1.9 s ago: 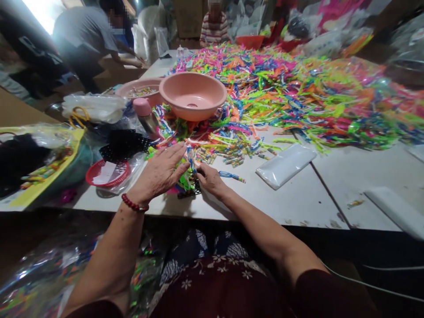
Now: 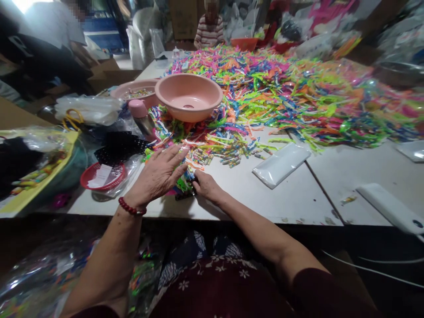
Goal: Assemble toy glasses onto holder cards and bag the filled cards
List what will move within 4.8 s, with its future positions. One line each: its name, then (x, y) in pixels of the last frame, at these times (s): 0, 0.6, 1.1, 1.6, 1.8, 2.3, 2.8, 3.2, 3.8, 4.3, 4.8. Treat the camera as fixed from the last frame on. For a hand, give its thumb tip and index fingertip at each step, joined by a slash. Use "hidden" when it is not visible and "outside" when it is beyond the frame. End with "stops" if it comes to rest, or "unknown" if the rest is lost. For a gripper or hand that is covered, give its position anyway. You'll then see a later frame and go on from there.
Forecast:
black holder card with colorful toy glasses: (182, 182) (182, 182) (180, 176) (171, 172) stops
orange toy glasses: hidden hidden (195, 160) (225, 173) (224, 180) (227, 194) (233, 207) (237, 211) (238, 217) (245, 191) (238, 199)
left hand: (186, 166)/(189, 148) (188, 168)/(191, 149) (187, 173)/(188, 151) (226, 191)/(222, 191) (224, 179)/(218, 181) (226, 182)/(219, 183) (235, 195)/(232, 197) (241, 202)/(236, 206) (242, 212)/(235, 217) (234, 189)/(235, 191) (233, 186)/(232, 183)
right hand: (194, 182)/(191, 177) (194, 182)/(191, 179) (198, 169)/(193, 168) (226, 184)/(225, 184) (222, 194)/(220, 197) (236, 167)/(234, 164) (243, 194)/(237, 186) (243, 200)/(239, 196) (242, 211)/(237, 209) (237, 161)/(234, 161) (229, 146)/(228, 145)

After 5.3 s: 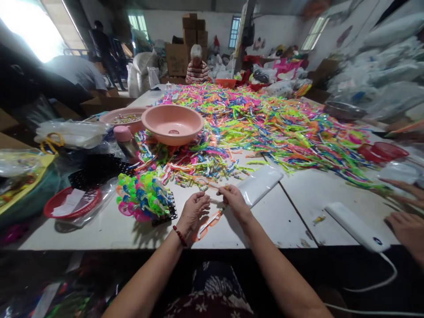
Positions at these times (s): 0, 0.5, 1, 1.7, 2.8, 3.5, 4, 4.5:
orange toy glasses: (208, 185) (201, 206) (202, 210) (200, 210) (193, 197) (161, 198) stops
left hand: (209, 196)/(206, 195) (204, 201)/(203, 205) (211, 209)/(204, 208) (212, 211)/(205, 210) (183, 221)/(180, 210) (156, 204)/(167, 185) stops
right hand: (218, 187)/(219, 192) (224, 213)/(224, 209) (224, 222)/(220, 215) (222, 221)/(218, 220) (196, 213)/(193, 211) (172, 206)/(173, 208) (170, 207)/(170, 207) (224, 213)/(217, 208)

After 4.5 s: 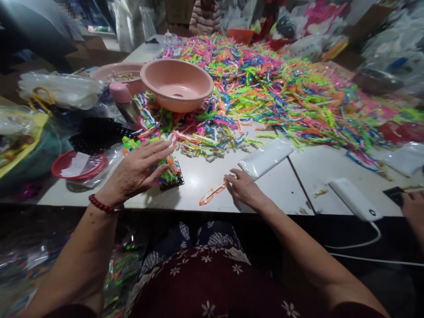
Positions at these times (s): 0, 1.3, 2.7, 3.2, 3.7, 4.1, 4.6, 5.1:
black holder card with colorful toy glasses: (161, 165) (156, 158) (176, 174) stops
orange toy glasses: (213, 193) (173, 168) hidden hidden hidden hidden hidden hidden
clear plastic bag: hidden hidden hidden (269, 154) (264, 156) (266, 158) (266, 150) (279, 152)
right hand: (231, 182)/(224, 178) (179, 179)/(178, 178) (196, 170)/(194, 163) (243, 162)/(249, 156) (264, 158)/(263, 158) (258, 160)/(262, 159) (289, 127)/(285, 136) (310, 110)/(311, 123)

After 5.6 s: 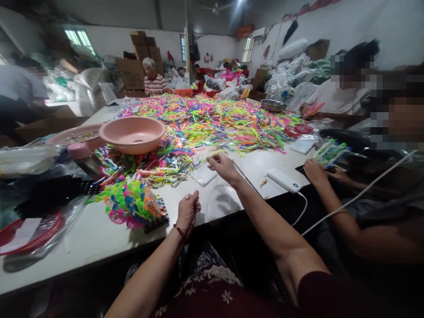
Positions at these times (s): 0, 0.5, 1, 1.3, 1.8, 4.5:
clear plastic bag: (207, 181) (203, 189) (212, 196) (217, 195) (224, 197) (155, 163)
left hand: (199, 190)/(196, 199) (201, 200)/(197, 204) (192, 197)/(190, 205) (194, 199)/(190, 203) (211, 194)/(210, 195) (124, 210)/(129, 211)
right hand: (206, 158)/(210, 162) (203, 204)/(203, 200) (225, 181)/(226, 178) (241, 175)/(242, 174) (224, 183)/(227, 185) (143, 138)/(149, 144)

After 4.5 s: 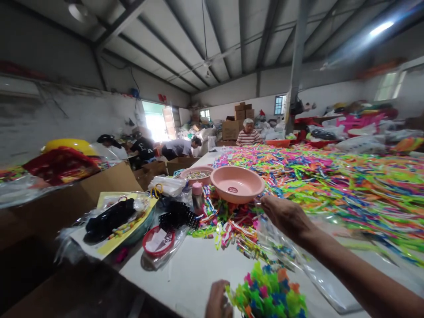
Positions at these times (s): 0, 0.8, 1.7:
clear plastic bag: (282, 243) (262, 243) (277, 252)
right hand: (266, 204)/(269, 210) (249, 206)/(250, 215) unknown

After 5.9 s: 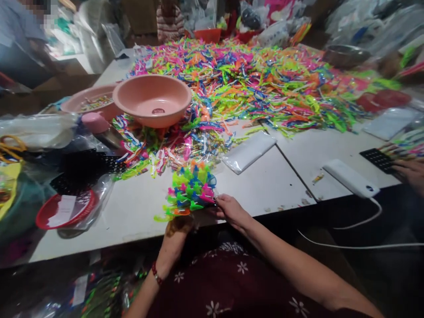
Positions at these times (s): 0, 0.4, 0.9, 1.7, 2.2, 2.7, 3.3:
black holder card with colorful toy glasses: (191, 191) (194, 186) (215, 196) (214, 195) (213, 180) (217, 187) (217, 182)
clear plastic bag: (197, 172) (200, 175) (215, 182) (217, 182) (212, 185) (217, 189) (217, 186)
left hand: (195, 219)/(192, 222) (197, 213)/(189, 210) (201, 215)/(188, 206) (197, 208)/(194, 197) (187, 193)/(187, 195) (198, 185)/(193, 186) (199, 184)/(189, 190)
right hand: (211, 198)/(213, 201) (221, 213)/(216, 206) (235, 209)/(232, 199) (239, 201)/(241, 187) (242, 180)/(237, 182) (240, 172)/(243, 180) (243, 187)/(242, 187)

